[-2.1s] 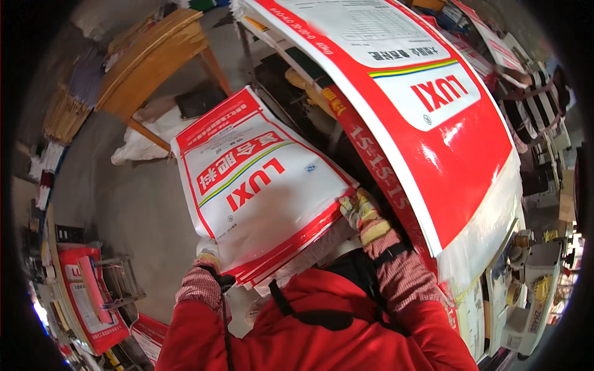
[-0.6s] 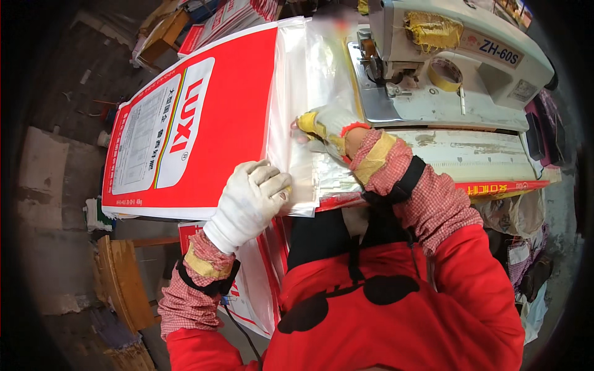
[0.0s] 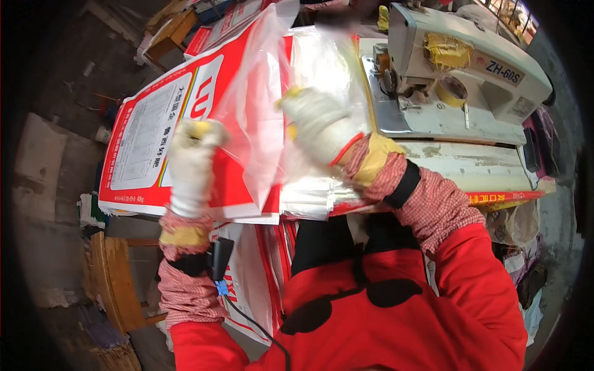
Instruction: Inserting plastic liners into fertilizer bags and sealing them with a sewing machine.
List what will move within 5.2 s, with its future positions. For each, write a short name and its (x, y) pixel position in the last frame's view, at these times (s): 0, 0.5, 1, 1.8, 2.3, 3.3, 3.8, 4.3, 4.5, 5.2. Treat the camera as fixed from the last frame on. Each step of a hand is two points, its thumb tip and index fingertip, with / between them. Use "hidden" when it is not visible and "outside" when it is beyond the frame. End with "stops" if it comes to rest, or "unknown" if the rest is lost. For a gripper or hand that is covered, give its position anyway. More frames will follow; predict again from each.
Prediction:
red and white LUXI fertilizer bag with liner: (209, 125) (211, 163) (217, 184) (226, 172) (231, 180) (278, 206) (281, 165) (258, 158) (245, 159) (234, 126)
left hand: (217, 129)/(216, 132) (270, 279)/(267, 276) (306, 67)/(301, 69) outside outside (359, 77)/(363, 76) (339, 25)/(334, 20) (438, 94)/(446, 87) (421, 169)/(432, 154) (434, 152)/(453, 117)
right hand: (296, 127)/(292, 119) (303, 56)/(290, 50) (262, 133)/(257, 121) (368, 183)/(370, 150) (354, 185)/(351, 183) (429, 239)/(425, 232) (407, 187)/(404, 166) (399, 118)/(386, 111) (384, 115)/(376, 108) (375, 118)/(376, 121)

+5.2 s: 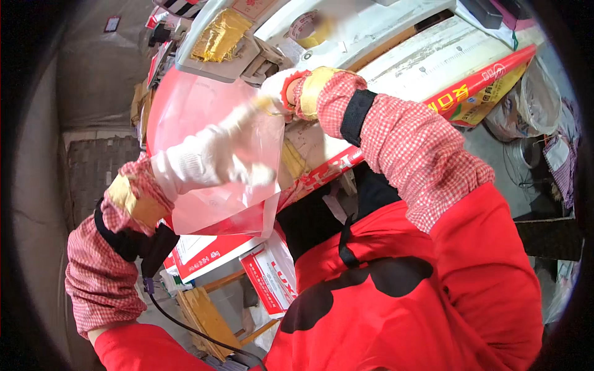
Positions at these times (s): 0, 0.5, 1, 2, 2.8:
red and white LUXI fertilizer bag with liner: (213, 172) (193, 190) (199, 233) (183, 164) (181, 142)
left hand: (259, 140)/(256, 92) (214, 285)/(208, 274) (314, 286)/(319, 280) (263, 225)/(261, 220) (265, 229)/(270, 220)
right hand: (277, 109)/(284, 108) (271, 112)/(272, 107) (266, 133)/(268, 105) (292, 107)/(276, 120) (278, 108)/(274, 98)

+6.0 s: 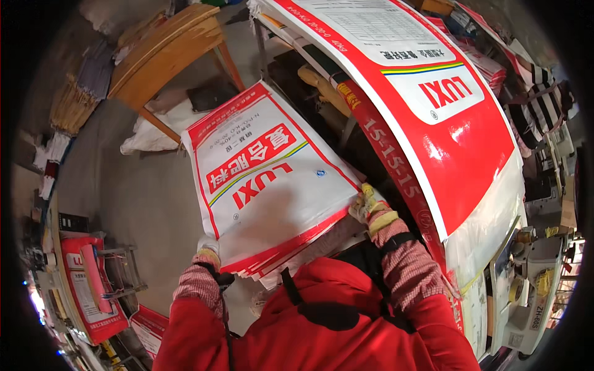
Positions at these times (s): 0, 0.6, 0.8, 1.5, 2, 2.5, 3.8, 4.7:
red and white LUXI fertilizer bag with liner: (267, 181) (378, 264) stops
red and white LUXI fertilizer bag with liner: (427, 102) (427, 102) (425, 111) (429, 99) (428, 109) (388, 123) (397, 144) (374, 169)
left hand: (214, 239)/(211, 239) (372, 177)/(381, 163) (462, 219)/(470, 205) (488, 189)/(484, 185) (459, 225)/(465, 217) (521, 196)/(538, 200) unknown
right hand: (363, 184)/(361, 191) (395, 263)/(386, 261) (423, 281)/(415, 280) (476, 206)/(470, 207) (462, 209)/(456, 199) (509, 189)/(504, 176) (457, 269)/(465, 257) (487, 288)/(487, 285)

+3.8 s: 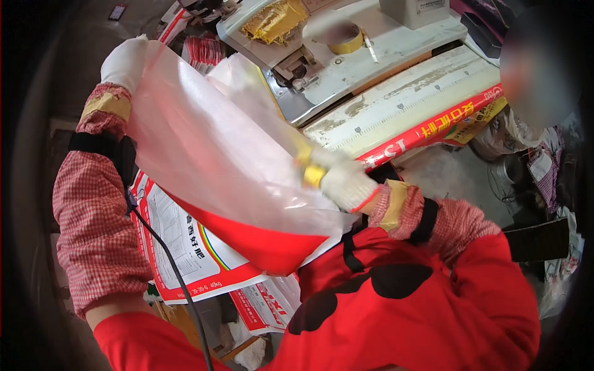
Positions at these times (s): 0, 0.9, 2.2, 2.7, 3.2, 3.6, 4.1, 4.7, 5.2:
red and white LUXI fertilizer bag with liner: (232, 209) (253, 227) (265, 196) (247, 171) (217, 149) (226, 155) (199, 134) (186, 125) (212, 132)
left hand: (142, 43)/(142, 45) (209, 46)/(207, 45) (217, 50)/(217, 43) (272, 70)/(286, 51) (215, 247)/(203, 239) (273, 239)/(258, 225) (262, 220)/(260, 216) (333, 230)/(335, 217) (245, 170)/(259, 158)
right hand: (300, 179)/(298, 157) (274, 181)/(274, 176) (314, 150)/(313, 150) (302, 102)/(298, 99) (302, 119)/(300, 119) (330, 149)/(328, 133) (300, 104)/(304, 109) (290, 100)/(282, 105) (309, 123)/(311, 124)

